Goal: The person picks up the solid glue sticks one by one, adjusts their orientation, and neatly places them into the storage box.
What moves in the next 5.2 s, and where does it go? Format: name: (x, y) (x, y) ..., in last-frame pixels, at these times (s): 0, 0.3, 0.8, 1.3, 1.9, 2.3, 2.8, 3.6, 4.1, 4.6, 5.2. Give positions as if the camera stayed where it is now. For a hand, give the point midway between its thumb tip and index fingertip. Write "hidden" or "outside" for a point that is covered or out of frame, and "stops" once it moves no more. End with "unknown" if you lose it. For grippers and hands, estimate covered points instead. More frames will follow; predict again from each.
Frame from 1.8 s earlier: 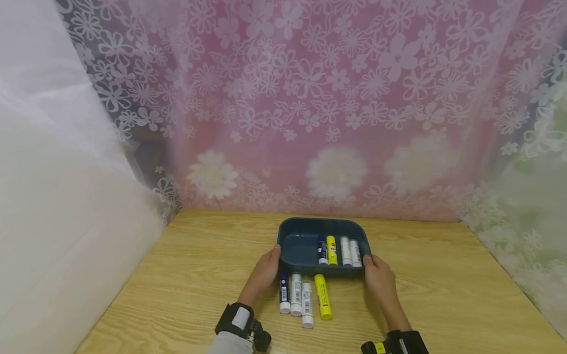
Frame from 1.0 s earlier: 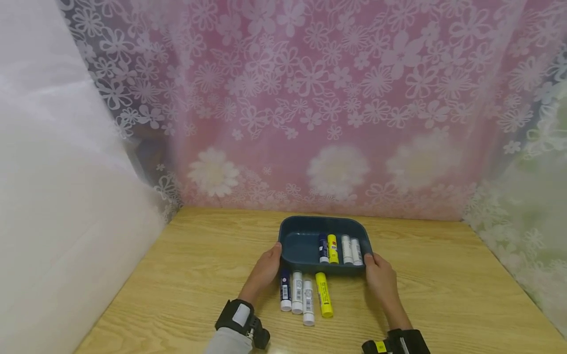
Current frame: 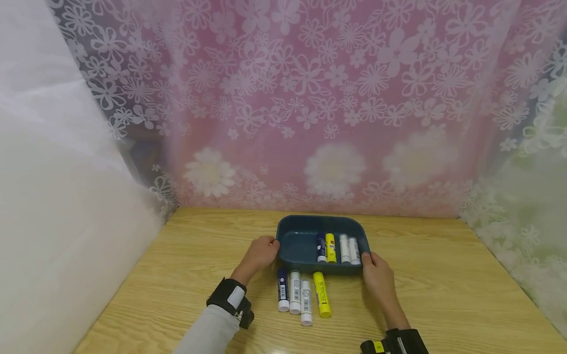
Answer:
dark blue glue stick: (283, 291) (283, 291) (283, 291) (283, 291) (280, 290) (278, 288) (276, 287) (275, 286) (273, 284) (275, 277) (292, 250)
left hand: (282, 245) (280, 246) (279, 260) (288, 276) (288, 281) (286, 284) (284, 282) (281, 281) (281, 281) (282, 275) (300, 247)

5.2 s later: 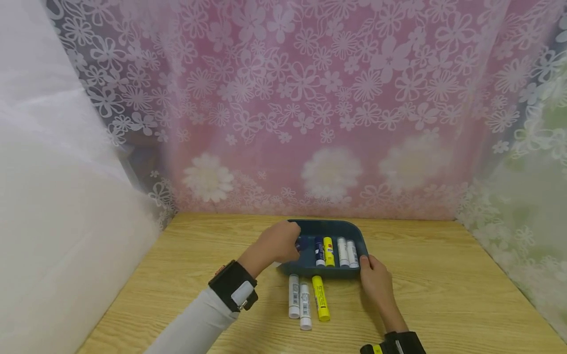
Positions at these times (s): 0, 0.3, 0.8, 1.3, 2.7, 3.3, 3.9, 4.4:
dark blue glue stick: (291, 254) (298, 231) (304, 218) (309, 232) (316, 251) stops
left hand: (298, 251) (307, 231) (313, 217) (316, 226) (320, 249) stops

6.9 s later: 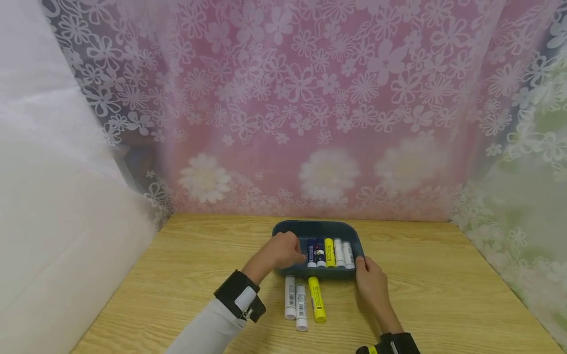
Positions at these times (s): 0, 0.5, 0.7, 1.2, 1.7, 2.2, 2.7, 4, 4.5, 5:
left hand: (305, 262) (298, 275) (297, 276) (297, 284) (294, 288) (294, 290) (292, 290) (292, 290) (290, 289) (288, 288)

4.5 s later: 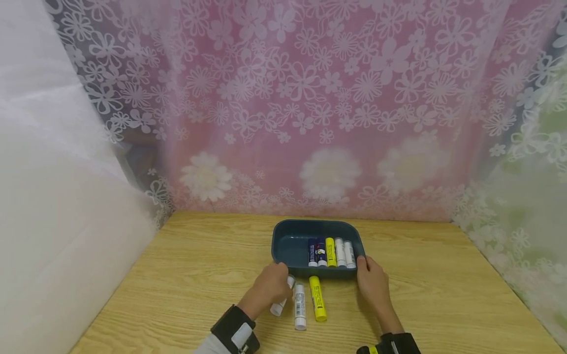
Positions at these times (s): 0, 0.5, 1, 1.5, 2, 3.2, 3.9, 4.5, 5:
white glue stick: (283, 296) (281, 294) (279, 289) (286, 281) (292, 258) (304, 235) (308, 245) (307, 248) (307, 250)
left hand: (291, 289) (289, 287) (288, 285) (294, 281) (300, 257) (311, 232) (314, 243) stops

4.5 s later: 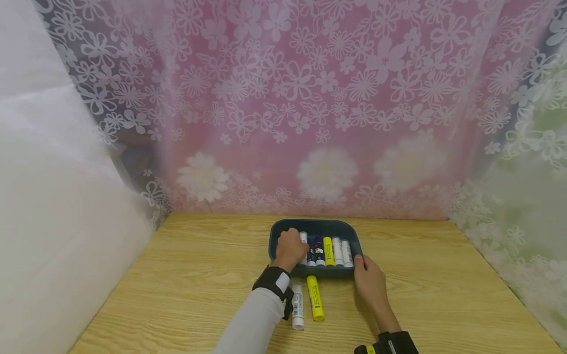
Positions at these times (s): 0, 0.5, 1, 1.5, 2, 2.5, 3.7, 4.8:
left hand: (308, 246) (308, 246) (307, 249) (307, 251) (306, 252) (306, 249) (301, 226) (302, 285)

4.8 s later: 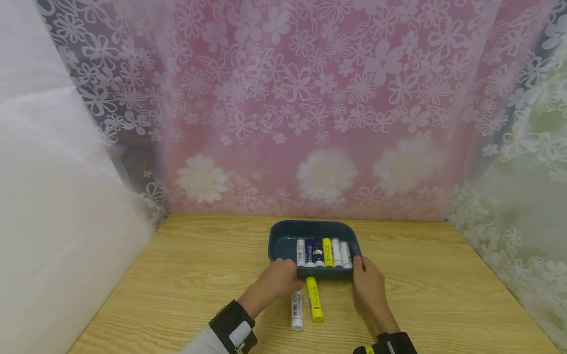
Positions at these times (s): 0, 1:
left hand: (301, 285) (300, 298)

